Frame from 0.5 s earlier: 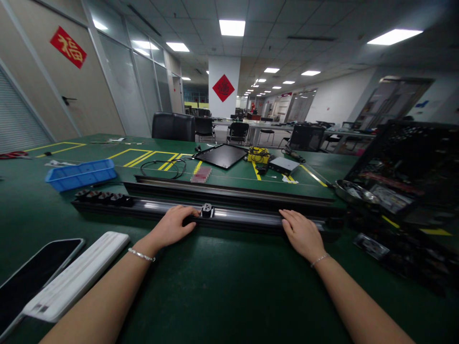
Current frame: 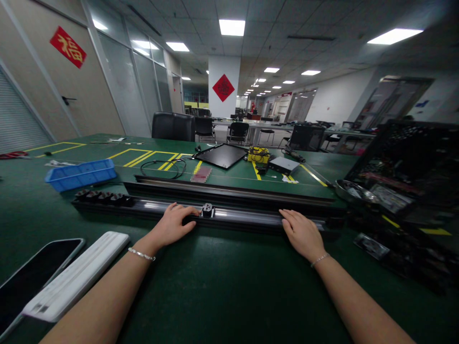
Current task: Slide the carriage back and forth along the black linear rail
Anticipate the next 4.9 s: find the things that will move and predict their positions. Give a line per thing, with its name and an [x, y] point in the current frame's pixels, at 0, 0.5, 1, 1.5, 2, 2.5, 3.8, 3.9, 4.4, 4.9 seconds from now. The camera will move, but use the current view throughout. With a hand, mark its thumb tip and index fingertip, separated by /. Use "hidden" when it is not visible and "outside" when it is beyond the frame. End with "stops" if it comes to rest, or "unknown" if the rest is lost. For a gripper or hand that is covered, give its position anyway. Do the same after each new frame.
left hand: [195, 223]/[198, 217] [195, 224]/[201, 215] [198, 226]/[203, 215] [199, 230]/[205, 215] stops
right hand: [284, 220]/[279, 211] [284, 220]/[279, 211] [284, 220]/[279, 211] [284, 220]/[279, 211] [284, 220]/[279, 211] [262, 226]/[256, 213] [229, 231]/[221, 217] stops

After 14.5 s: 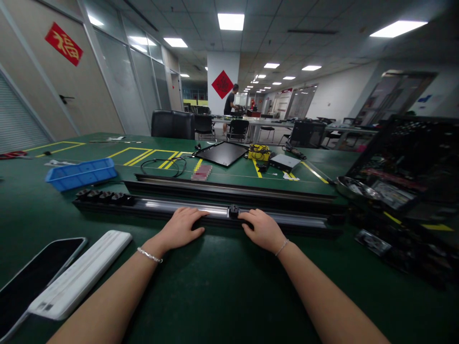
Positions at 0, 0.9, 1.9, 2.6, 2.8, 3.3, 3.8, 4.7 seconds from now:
small black rail carriage: [234, 211] [233, 211] [234, 211] [234, 211] [235, 211] [235, 212] [240, 212] [243, 212]
right hand: [244, 225]/[238, 219] [242, 222]/[239, 218] [241, 221]/[239, 220] [242, 221]/[241, 221] [242, 221]/[240, 221] [241, 221]/[240, 221] [246, 221]/[245, 223] [239, 212]/[242, 207]

